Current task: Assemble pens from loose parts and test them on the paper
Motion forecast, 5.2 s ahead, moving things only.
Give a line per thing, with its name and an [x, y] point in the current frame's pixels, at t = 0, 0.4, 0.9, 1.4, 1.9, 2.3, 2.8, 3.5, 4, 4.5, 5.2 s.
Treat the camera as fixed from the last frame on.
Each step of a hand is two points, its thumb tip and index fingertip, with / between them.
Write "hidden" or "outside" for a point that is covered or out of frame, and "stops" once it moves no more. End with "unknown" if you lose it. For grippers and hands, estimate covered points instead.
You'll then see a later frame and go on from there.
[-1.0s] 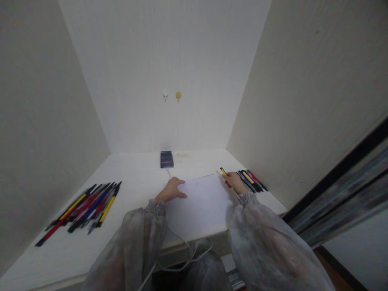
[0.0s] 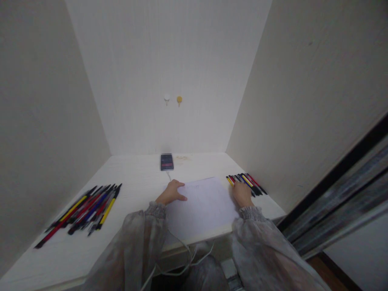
blue pen barrel: [82, 221] [82, 221] [82, 221] [82, 221] [82, 221] hidden hidden [182, 189] [205, 171] [202, 174] [200, 175]
black pen tip with grip: hidden hidden hidden hidden hidden hidden hidden [178, 173] [188, 171] [188, 180] [184, 180]
left hand: [186, 200]/[185, 185] [186, 200]/[185, 185] [186, 200]/[185, 185] [181, 193]/[179, 183] [141, 199]/[139, 193] [105, 201]/[103, 199] [110, 197]/[110, 198] [181, 179]/[182, 181] [179, 175]/[179, 177] [187, 183]/[185, 181] [181, 176]/[182, 189]
right hand: [235, 186]/[236, 187] [237, 184]/[237, 185] [220, 176]/[222, 177] [190, 181]/[189, 185] [189, 182]/[188, 186] [189, 183]/[189, 187] [188, 183]/[187, 188] [184, 188]/[180, 178] [207, 169]/[199, 170] [206, 168]/[199, 172] [201, 170]/[198, 173]

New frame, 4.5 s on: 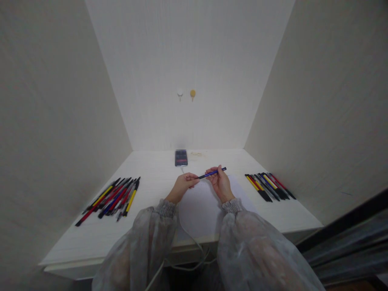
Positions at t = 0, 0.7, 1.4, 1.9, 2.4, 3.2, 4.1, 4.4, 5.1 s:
blue pen barrel: [215, 172] [212, 172] [211, 172] [212, 172] [211, 173] [211, 172] [210, 191] [219, 192] [232, 183]
black pen tip with grip: [201, 177] [196, 177] [194, 174] [193, 174] [195, 174] [193, 172] [190, 174] [190, 175] [193, 180]
thin ink refill: hidden hidden hidden hidden hidden hidden [199, 182] [200, 184] [207, 198]
left hand: [200, 180]/[198, 178] [194, 173]/[195, 186] [190, 172]/[191, 179] [195, 174]/[192, 171] [192, 171]/[193, 180] [190, 170]/[191, 173] [191, 171]/[190, 175] [191, 171]/[190, 175] [195, 175]/[191, 178]
right hand: [220, 165]/[212, 169] [214, 167]/[211, 171] [211, 169]/[212, 171] [213, 170]/[214, 170] [211, 171]/[212, 171] [211, 171]/[211, 171] [211, 195]/[210, 192] [223, 195]/[221, 194] [234, 183]/[231, 182]

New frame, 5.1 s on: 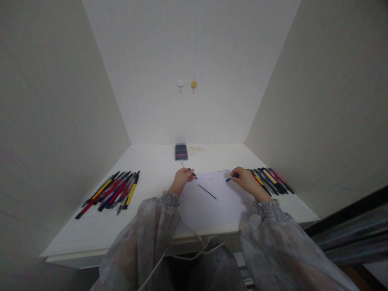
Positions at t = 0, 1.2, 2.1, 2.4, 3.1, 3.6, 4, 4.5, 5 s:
blue pen barrel: [232, 177] [234, 185] [232, 184] [232, 184] [236, 187] stops
black pen tip with grip: [193, 174] [194, 175] [194, 174] [194, 174] [194, 174] [197, 190] stops
thin ink refill: [207, 192] [207, 192] [207, 192] [207, 192] [206, 190] [213, 189] [218, 192] [217, 185] [218, 187]
left hand: [195, 169]/[191, 173] [196, 170]/[193, 173] [196, 170]/[193, 173] [197, 170]/[194, 173] [197, 170]/[194, 174] [202, 185]/[198, 187] [196, 188]/[196, 184] [195, 187]/[196, 186] [197, 181]/[194, 183]
right hand: [234, 177]/[231, 176] [236, 181]/[235, 181] [228, 181]/[226, 183] [228, 184]/[226, 185] [208, 191]/[210, 191] [218, 194]/[220, 193] [220, 195]/[221, 193] [218, 185]/[218, 186] [210, 186]/[211, 185]

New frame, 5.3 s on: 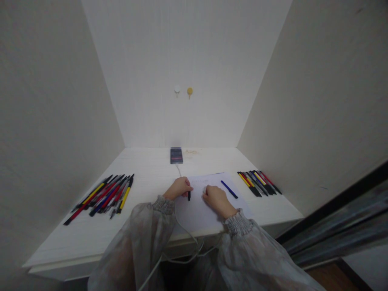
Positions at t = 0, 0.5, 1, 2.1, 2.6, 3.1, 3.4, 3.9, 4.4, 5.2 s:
thin ink refill: [213, 190] [214, 191] [215, 192] [216, 194] [214, 193] [212, 187] [206, 182] [200, 185] [200, 186] [203, 183]
small metal spring: [202, 189] [204, 194] [204, 194] [204, 194] hidden hidden hidden [196, 175] [197, 176] [200, 176]
left hand: [192, 189]/[190, 187] [190, 191]/[190, 189] [191, 191]/[191, 188] [190, 178]/[188, 180] unknown
right hand: [206, 194]/[207, 194] [220, 194]/[222, 196] [220, 194]/[221, 196] [228, 195]/[227, 197] [216, 195]/[217, 192] [214, 191]/[214, 191] [207, 190]/[208, 189] [202, 196]/[203, 193] [202, 195]/[203, 193] [203, 190]/[204, 191]

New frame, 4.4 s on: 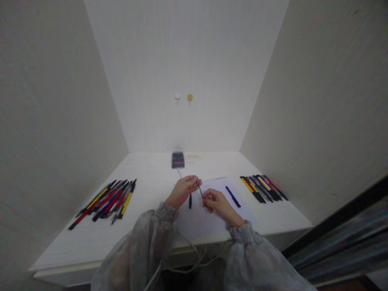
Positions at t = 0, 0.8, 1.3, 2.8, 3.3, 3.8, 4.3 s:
black pen tip with grip: [190, 201] [190, 201] [191, 200] [197, 180] [202, 191] [206, 197] [202, 191]
thin ink refill: [201, 192] [204, 189] [204, 187] [204, 188] [210, 189] [211, 189] [203, 180]
left hand: [197, 178]/[198, 179] [200, 181]/[200, 183] [197, 201]/[189, 201] [197, 179]/[198, 182] [204, 194]/[204, 190] [210, 200]/[210, 193] [208, 192]/[206, 189]
right hand: [203, 201]/[204, 199] [204, 196]/[205, 197] [204, 195]/[206, 197] [207, 193]/[205, 194] [212, 189]/[212, 188] [214, 188]/[213, 179] [229, 180]/[227, 178]

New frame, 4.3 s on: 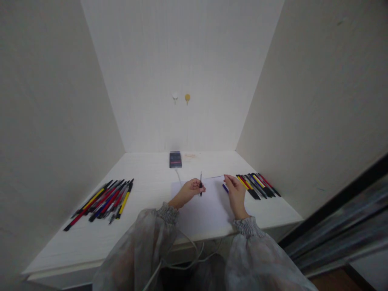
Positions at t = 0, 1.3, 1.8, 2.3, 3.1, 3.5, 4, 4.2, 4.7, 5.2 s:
blue pen barrel: [227, 192] [227, 192] [227, 192] [228, 192] [209, 186] [208, 187] [209, 189] [208, 188] [217, 180] [216, 181]
black pen tip with grip: [201, 188] [195, 187] [195, 188] [194, 186] stops
thin ink refill: [201, 178] [197, 177] [195, 178] [193, 176] [189, 174] [190, 174] [190, 174] [189, 174] [201, 179] [201, 181]
left hand: [206, 189]/[204, 187] [204, 185]/[201, 190] [205, 187]/[203, 191] [203, 185]/[202, 189] [199, 181]/[198, 185] [202, 183]/[199, 186] [203, 184]/[199, 185] [201, 182]/[199, 183] stops
right hand: [226, 178]/[224, 176] [205, 192]/[202, 190] [207, 191]/[208, 187] [229, 193]/[230, 195] [211, 188]/[211, 189] [211, 190]/[210, 191] [209, 191]/[207, 191] [209, 189]/[207, 189] [217, 181]/[215, 179] [217, 182]/[214, 180]

